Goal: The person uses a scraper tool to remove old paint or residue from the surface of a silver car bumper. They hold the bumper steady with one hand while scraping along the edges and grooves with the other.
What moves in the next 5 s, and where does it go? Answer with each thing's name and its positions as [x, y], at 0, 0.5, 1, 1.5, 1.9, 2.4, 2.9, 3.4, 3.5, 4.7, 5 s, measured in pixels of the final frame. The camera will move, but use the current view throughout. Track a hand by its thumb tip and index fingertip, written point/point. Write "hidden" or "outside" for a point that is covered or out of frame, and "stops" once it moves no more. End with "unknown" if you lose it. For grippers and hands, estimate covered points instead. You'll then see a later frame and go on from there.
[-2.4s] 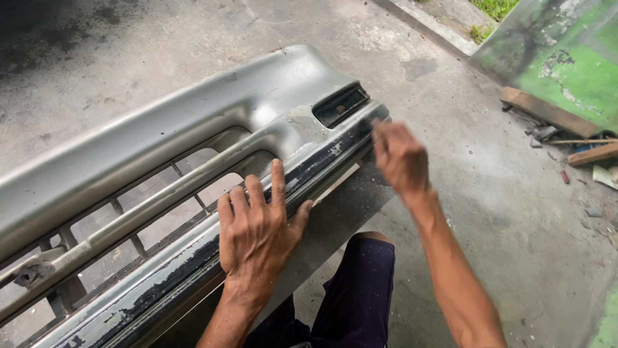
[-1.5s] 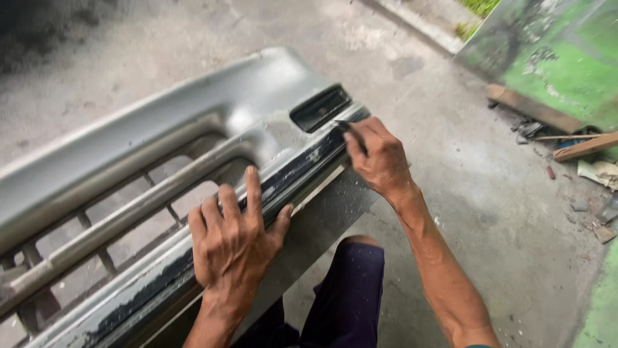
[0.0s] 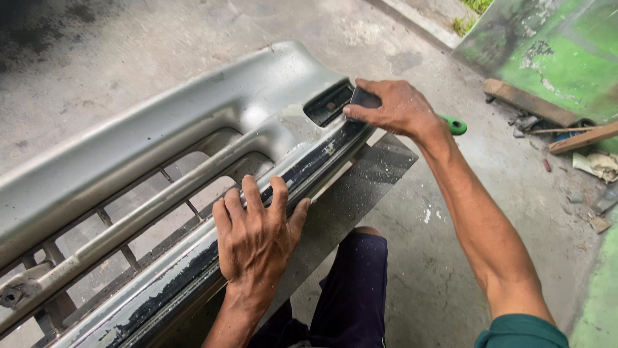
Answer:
green-handled metal scraper: [406, 110] [407, 108] [395, 113] [403, 107] [392, 111] [400, 109] [382, 115] [390, 118] [386, 120] [378, 123] [369, 124]
right hand: [347, 109]/[359, 82] [348, 108]/[357, 80] [339, 112]/[346, 88] [343, 109]/[348, 85] [335, 116]/[339, 88] [340, 110]/[346, 90] [326, 119]/[333, 89] [328, 118]/[340, 87] [325, 121]/[336, 98] [310, 135]/[316, 98] [306, 137]/[310, 101]

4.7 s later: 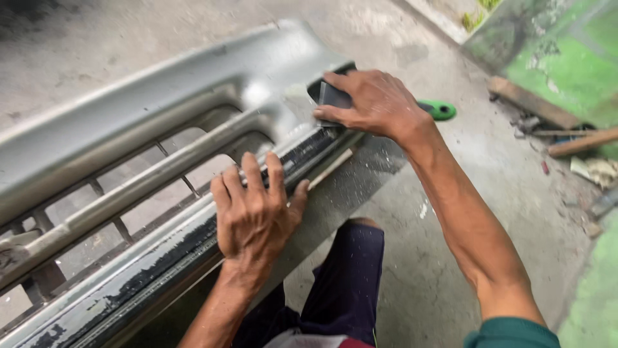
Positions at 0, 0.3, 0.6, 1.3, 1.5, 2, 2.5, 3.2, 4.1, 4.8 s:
green-handled metal scraper: [383, 105] [374, 106] [370, 113] [372, 109] [372, 109] [367, 108] [305, 139] [252, 166] [143, 220] [311, 135]
left hand: [307, 179]/[266, 155] [306, 178]/[266, 156] [306, 177]/[266, 157] [221, 259]/[165, 220] [200, 266]/[144, 237] [176, 288]/[107, 257] [165, 294]/[87, 271] [148, 308]/[76, 285] [130, 321]/[9, 321] [111, 347]/[7, 337]
right hand: [313, 114]/[321, 77] [308, 116]/[314, 80] [299, 126]/[306, 87] [306, 121]/[311, 80] [306, 121]/[310, 81] [300, 124]/[302, 89] [232, 171]/[231, 118] [170, 213]/[170, 157] [36, 302]/[50, 230] [238, 172]/[237, 123]

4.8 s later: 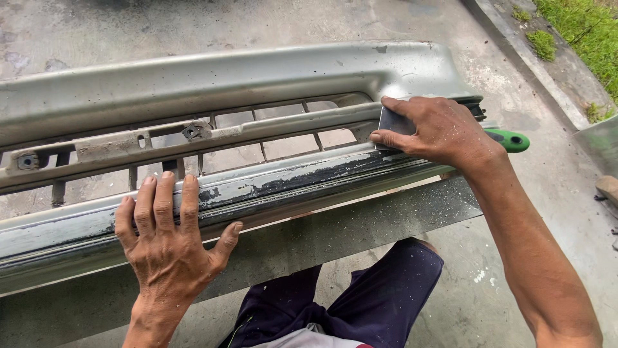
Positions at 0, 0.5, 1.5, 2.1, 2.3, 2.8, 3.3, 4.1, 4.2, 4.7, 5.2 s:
green-handled metal scraper: [448, 132] [397, 133] [316, 144] [389, 134] [374, 134] [363, 136] [373, 137] [359, 144] [382, 137] [362, 140] [410, 142]
left hand: [238, 224]/[190, 180] [240, 223]/[190, 179] [218, 225]/[171, 185] [270, 212]/[241, 169] [269, 212]/[239, 169] [270, 210]/[238, 169] [269, 210]/[236, 170] [268, 214]/[238, 172] [268, 214]/[237, 172] [271, 213]/[236, 172] [278, 217]/[225, 172]
right hand: [373, 139]/[382, 103] [320, 146]/[331, 104] [238, 167]/[250, 119] [314, 150]/[321, 101] [305, 150]/[311, 105] [287, 152]/[297, 105] [301, 153]/[309, 106] [285, 156]/[295, 104] [306, 153]/[315, 104] [282, 154]/[295, 108] [328, 152]/[339, 115]

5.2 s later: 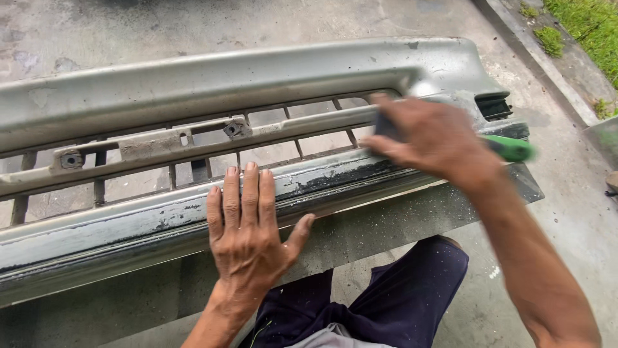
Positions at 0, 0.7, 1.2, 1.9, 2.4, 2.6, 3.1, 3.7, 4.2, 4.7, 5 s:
green-handled metal scraper: [449, 137] [460, 263] [447, 264] [555, 119] [540, 96] [544, 93] [543, 97] [540, 99] [542, 98] [541, 90] [544, 90]
left hand: [316, 214]/[265, 170] [461, 268]/[450, 260] [399, 226]/[398, 206] [274, 183]/[262, 160] [245, 173]/[237, 162] [242, 173]/[237, 164] [241, 174]/[236, 165] [241, 173]/[235, 165] [242, 173]/[238, 165] [242, 173]/[236, 164] [240, 175]/[233, 163]
right hand: [364, 148]/[372, 111] [452, 272]/[458, 251] [437, 277]/[452, 237] [532, 109]/[531, 131] [517, 87]/[517, 121] [518, 84]/[508, 114] [525, 84]/[505, 110] [519, 88]/[504, 108] [518, 91]/[501, 109] [513, 88]/[498, 113] [518, 84]/[499, 111]

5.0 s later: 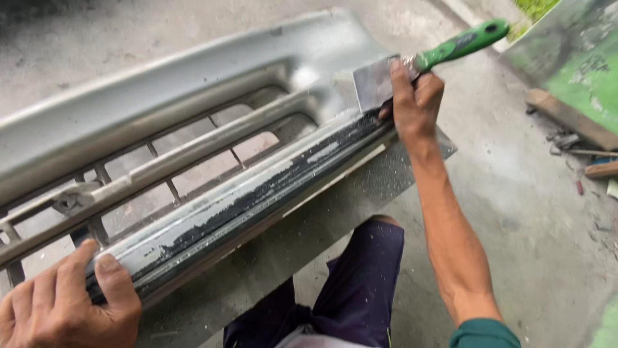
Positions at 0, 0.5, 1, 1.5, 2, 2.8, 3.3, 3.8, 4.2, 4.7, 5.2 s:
green-handled metal scraper: [419, 64] [419, 71] [426, 77] [412, 85] [405, 90] [357, 100] [364, 92] [338, 110] [382, 110] [526, 230] [348, 258]
left hand: [100, 254]/[92, 239] [104, 252]/[99, 239] [104, 255]/[95, 238] [103, 254]/[96, 237] [106, 255]/[99, 239] [103, 254]/[98, 239] [101, 253]/[99, 240] [110, 249]/[101, 240] [168, 246]/[117, 215] [418, 249]/[424, 214] [279, 261]/[270, 286]
right hand: [392, 63]/[385, 94] [391, 70]/[385, 98] [400, 70]/[393, 108] [385, 74]/[378, 115] [380, 81]/[375, 112] [330, 104]/[328, 132] [332, 99]/[331, 128] [303, 113]/[302, 146] [350, 110]/[349, 134] [522, 219]/[491, 231] [358, 263]/[343, 243]

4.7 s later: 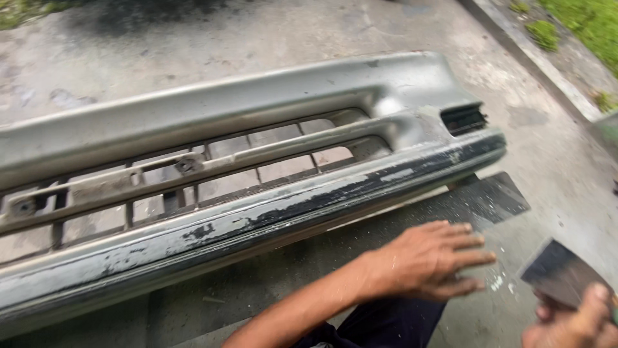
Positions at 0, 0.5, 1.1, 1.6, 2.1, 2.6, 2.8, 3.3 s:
green-handled metal scraper: [599, 300] [406, 271] [362, 249] [372, 172] [356, 175] [365, 177] [369, 175] [355, 175]
left hand: [475, 284]/[487, 251] [344, 256]/[331, 277] [297, 249]/[305, 256] [84, 241]/[84, 231] [105, 237]/[104, 232] stops
right hand: [595, 286]/[553, 291] [414, 280]/[398, 260] [326, 282]/[310, 249] [332, 198]/[309, 161] [322, 200]/[298, 165] [326, 198]/[306, 162] [329, 199]/[307, 164] [320, 200]/[300, 165]

